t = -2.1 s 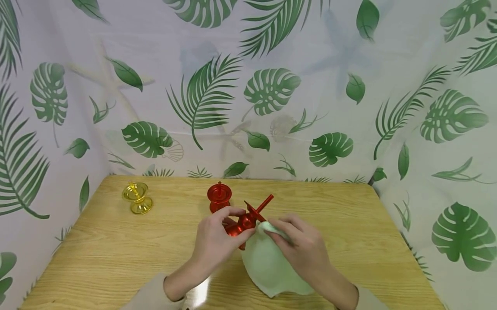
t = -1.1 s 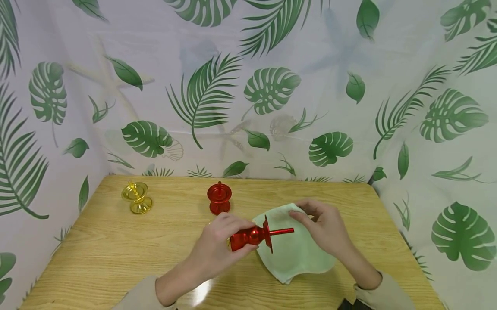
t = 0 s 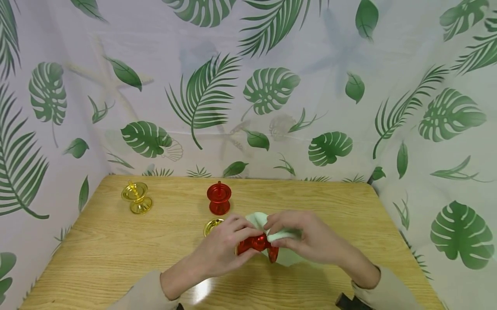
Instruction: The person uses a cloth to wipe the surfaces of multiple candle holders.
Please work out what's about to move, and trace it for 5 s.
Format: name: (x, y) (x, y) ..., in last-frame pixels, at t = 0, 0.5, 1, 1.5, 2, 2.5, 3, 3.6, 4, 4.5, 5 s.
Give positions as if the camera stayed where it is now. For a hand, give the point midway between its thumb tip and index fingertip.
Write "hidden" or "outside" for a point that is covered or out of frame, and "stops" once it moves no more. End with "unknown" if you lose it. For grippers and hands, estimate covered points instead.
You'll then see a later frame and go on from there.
red metallic candle holder: (259, 243) (254, 238) (255, 236) (257, 243) (258, 244) (255, 240) (252, 238) (254, 243) (248, 233) (242, 218) (250, 218)
light green cloth: (280, 235) (270, 220) (270, 220) (285, 260) (286, 258) (265, 219) (270, 222) (283, 257) (288, 247) (278, 246) (271, 253)
left hand: (267, 236) (264, 232) (264, 232) (266, 236) (266, 237) (264, 235) (263, 233) (262, 237) (255, 229) (251, 211) (257, 212)
right hand: (276, 234) (271, 244) (270, 245) (270, 233) (269, 231) (268, 243) (269, 249) (274, 223) (288, 206) (289, 206) (286, 211)

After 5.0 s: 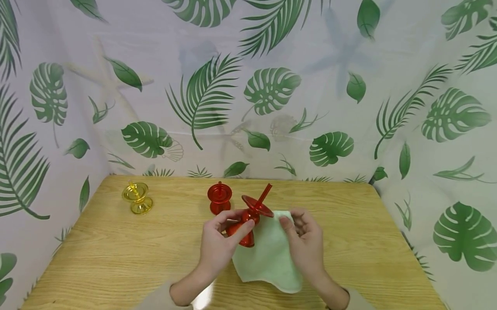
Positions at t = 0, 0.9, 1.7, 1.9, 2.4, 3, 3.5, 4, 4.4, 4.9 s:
red metallic candle holder: (250, 219) (254, 227) (257, 226) (255, 225) (258, 228) (260, 228) (256, 227) (254, 224) (258, 227) (257, 228)
light green cloth: (272, 254) (275, 263) (282, 257) (283, 259) (281, 263) (280, 263) (281, 258) (286, 258) (281, 261) (279, 260)
right hand: (287, 212) (278, 222) (298, 221) (302, 223) (292, 224) (292, 220) (292, 222) (301, 230) (294, 228) (292, 226)

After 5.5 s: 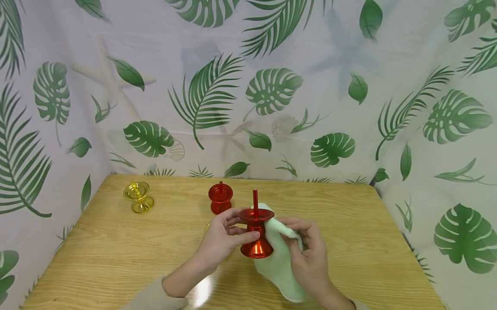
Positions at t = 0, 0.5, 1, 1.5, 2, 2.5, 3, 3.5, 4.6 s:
red metallic candle holder: (256, 229) (252, 224) (257, 229) (259, 229) (258, 230) (259, 229) (245, 222) (199, 199) (184, 197)
light green cloth: (280, 258) (283, 259) (282, 261) (282, 260) (283, 259) (284, 261) (288, 252) (304, 246) (304, 249)
left hand: (263, 215) (259, 211) (262, 214) (261, 214) (264, 216) (263, 215) (249, 210) (207, 194) (193, 192)
right hand: (291, 224) (299, 232) (294, 230) (292, 225) (291, 231) (296, 237) (300, 220) (311, 213) (313, 217)

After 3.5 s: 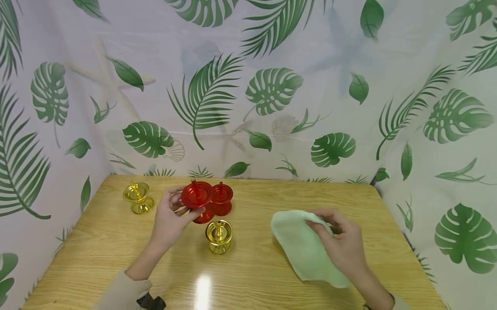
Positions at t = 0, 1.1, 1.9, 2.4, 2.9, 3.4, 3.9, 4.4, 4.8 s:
red metallic candle holder: (199, 201) (185, 197) stops
light green cloth: (304, 247) (305, 250) (308, 251) (309, 249) (308, 251) (307, 250) (305, 248) (292, 245) (289, 246)
gold metallic candle holder: (139, 197) (139, 197) (139, 197) (138, 196) (139, 198) (140, 199) (159, 195) (206, 207) (242, 225)
left hand: (207, 195) (193, 192) (150, 206) (148, 194) (153, 194) (155, 194) (173, 191) (217, 202) (250, 217)
right hand: (312, 214) (314, 217) (319, 217) (319, 216) (318, 218) (317, 217) (316, 215) (306, 210) (296, 208)

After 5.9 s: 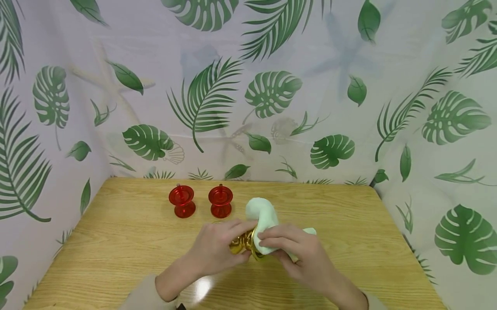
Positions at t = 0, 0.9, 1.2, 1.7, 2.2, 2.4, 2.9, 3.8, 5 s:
light green cloth: (269, 222) (282, 269) (282, 265) (284, 268) (284, 275) (281, 275) (266, 231) (281, 272) (281, 254)
right hand: (270, 239) (271, 240) (280, 241) (283, 237) (273, 230) (271, 237) (270, 248) (274, 243) (285, 229)

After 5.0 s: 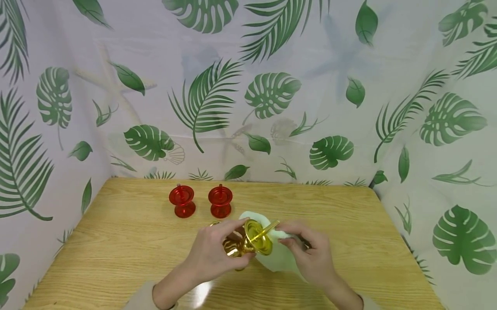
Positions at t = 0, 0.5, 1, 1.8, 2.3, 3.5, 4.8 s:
light green cloth: (280, 253) (274, 273) (271, 278) (281, 263) (275, 276) (280, 266) (273, 268)
right hand: (283, 228) (268, 240) (265, 238) (287, 224) (273, 234) (287, 227) (280, 230)

